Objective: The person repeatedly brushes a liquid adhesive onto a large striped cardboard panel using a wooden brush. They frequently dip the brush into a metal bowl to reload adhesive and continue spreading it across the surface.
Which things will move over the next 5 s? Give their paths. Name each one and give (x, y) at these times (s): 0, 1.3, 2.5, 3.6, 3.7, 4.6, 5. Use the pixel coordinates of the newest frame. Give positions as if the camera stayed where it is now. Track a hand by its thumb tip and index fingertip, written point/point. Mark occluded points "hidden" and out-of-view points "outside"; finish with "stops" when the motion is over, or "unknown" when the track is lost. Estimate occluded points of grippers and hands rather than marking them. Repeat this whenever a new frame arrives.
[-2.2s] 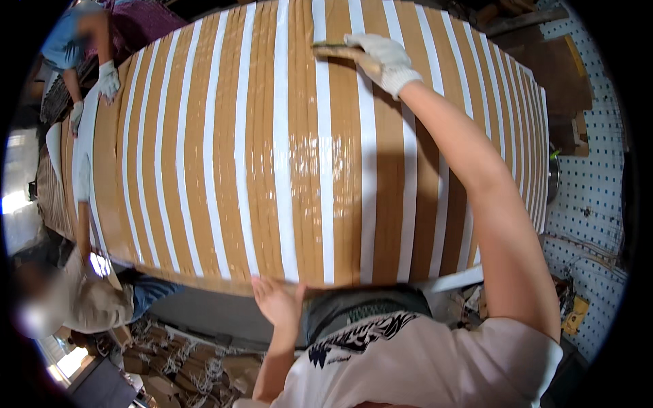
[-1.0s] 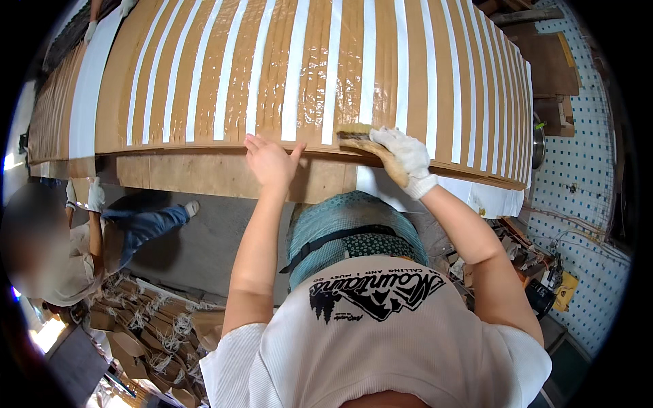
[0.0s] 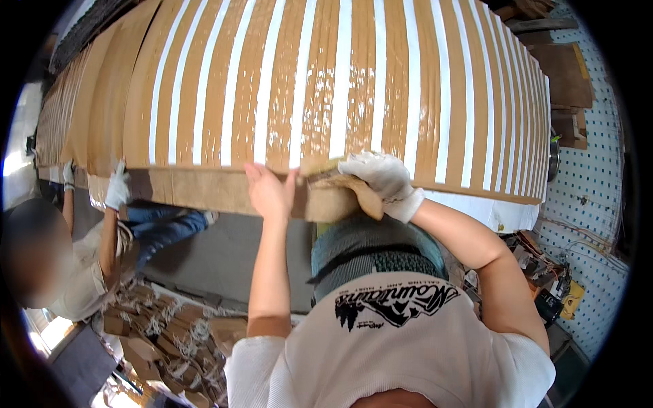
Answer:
wide wooden brush: (340, 180) outside outside (461, 12) (465, 8) (434, 26) (275, 55)
left hand: (292, 170)/(256, 165) (295, 192)/(256, 173) (305, 187)/(259, 174) (308, 187)/(258, 176) (308, 187)/(260, 174) (307, 177)/(263, 166) (304, 174)/(257, 167)
right hand: (346, 177)/(343, 167) outside outside (459, 9)/(464, 7) (461, 2)/(469, 2) (431, 20)/(431, 25) (271, 69)/(287, 65)

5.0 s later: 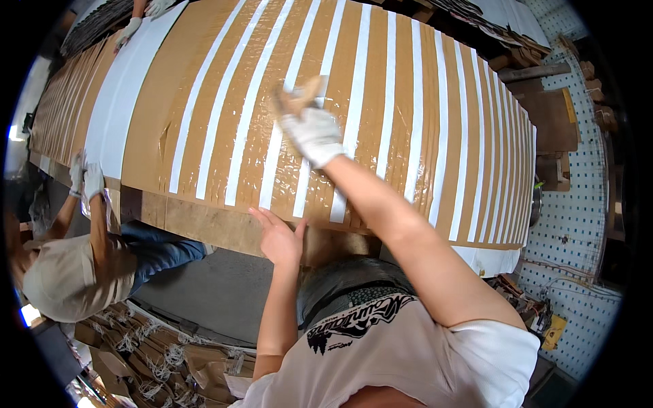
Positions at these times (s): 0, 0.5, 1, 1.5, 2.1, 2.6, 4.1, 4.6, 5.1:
wide wooden brush: (292, 102) (368, 128) (459, 180) (413, 196) (382, 230) (318, 92) (480, 247) (461, 335) (494, 335)
left hand: (304, 222)/(260, 211) (309, 219)/(263, 206) (308, 216)/(260, 206) (302, 219)/(256, 208) (308, 215)/(259, 202) (251, 214)/(238, 199) (279, 241)/(272, 224) (428, 285)/(431, 284) (472, 276)/(473, 276)
right hand: (287, 116)/(301, 114) (356, 152)/(355, 144) (448, 179)/(456, 173) (401, 203)/(403, 192) (397, 233)/(387, 220) (329, 94)/(320, 81) (488, 244)/(486, 242) (458, 338)/(456, 340) (497, 345)/(493, 334)

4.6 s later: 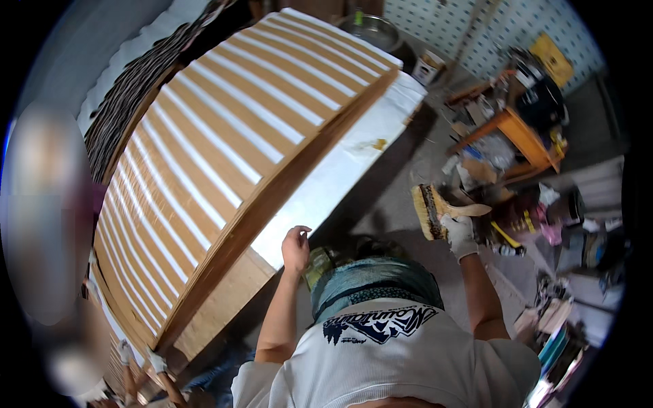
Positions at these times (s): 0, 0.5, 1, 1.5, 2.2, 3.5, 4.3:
wide wooden brush: (441, 211) (464, 169) (443, 59) (407, 40) (382, 42) (265, 51) (218, 111)
left hand: (304, 236)/(307, 231) (342, 174)/(337, 175) (366, 103)/(357, 107) (344, 110)/(323, 97) (345, 119)/(323, 104) (417, 263)/(420, 262) (303, 257)/(283, 257)
right hand: (441, 218)/(444, 221) (484, 171)/(465, 169) (454, 56)/(441, 57) (408, 38)/(407, 44) (383, 38)/(385, 43) (266, 38)/(268, 48) (215, 106)/(222, 108)

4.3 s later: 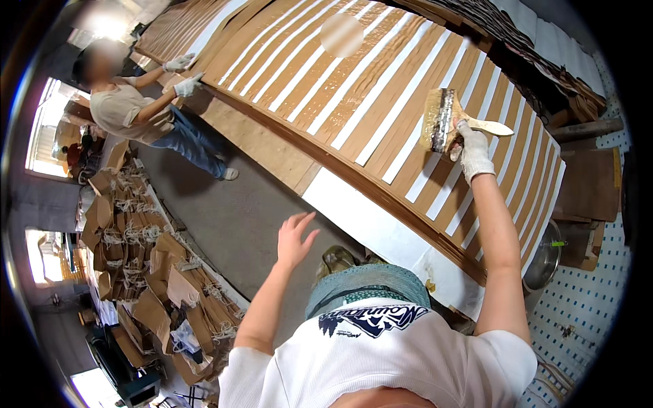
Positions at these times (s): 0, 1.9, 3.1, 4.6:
wide wooden brush: (453, 121) (348, 133) (402, 128) (422, 101)
left hand: (317, 232)/(314, 213) (309, 173)/(331, 158) (315, 173)/(337, 153) (317, 186)/(343, 172)
right hand: (457, 118)/(456, 126) (358, 126)/(357, 123) (405, 143)/(405, 136) (430, 100)/(429, 94)

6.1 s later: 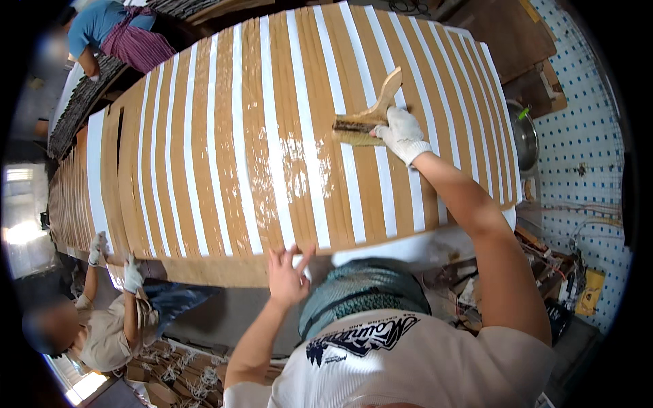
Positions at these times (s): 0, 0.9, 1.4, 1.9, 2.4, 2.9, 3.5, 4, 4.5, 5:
wide wooden brush: (365, 122) (331, 19) (282, 16) (256, 12) (295, 202) (304, 232) (303, 204) (357, 204) (381, 232) (359, 117)
left hand: (303, 279)/(313, 249) (294, 294)/(305, 277) (306, 288)/(302, 272) (301, 275)/(314, 259) (312, 278)/(319, 253) (310, 280)/(310, 255) (249, 248)/(234, 247) (276, 247)/(243, 251) (272, 250)/(244, 254) (276, 255)/(260, 258)
right hand: (374, 133)/(385, 120) (339, 15)/(344, 8) (292, 19)/(296, 9) (266, 17)/(271, 6) (299, 174)/(294, 170) (316, 219)/(306, 214) (318, 218)/(308, 210) (365, 222)/(362, 213) (393, 228)/(387, 216) (371, 128)/(379, 119)

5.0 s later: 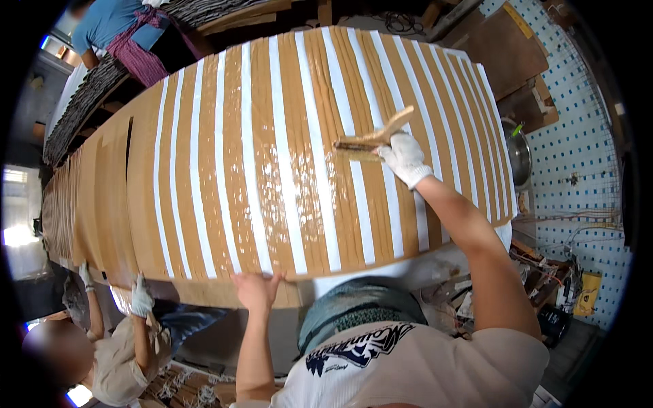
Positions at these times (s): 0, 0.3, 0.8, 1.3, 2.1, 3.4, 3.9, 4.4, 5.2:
wide wooden brush: (367, 142) (360, 49) (320, 22) (284, 39) (342, 37) (272, 77) (368, 88) (230, 163) (269, 193)
left hand: (283, 276)/(266, 280) (284, 291)/(251, 288) (281, 293)/(245, 285) (290, 293)/(240, 287) (284, 288)/(243, 281) (288, 281)/(243, 278) (286, 280)/(241, 278) (284, 282)/(238, 278) (277, 277)/(237, 277)
right hand: (380, 152)/(387, 143) (365, 57)/(374, 53) (330, 30)/(340, 25) (292, 38)/(297, 26) (336, 37)/(346, 36) (270, 90)/(283, 93) (361, 92)/(374, 90) (240, 172)/(256, 172) (278, 204)/(296, 204)

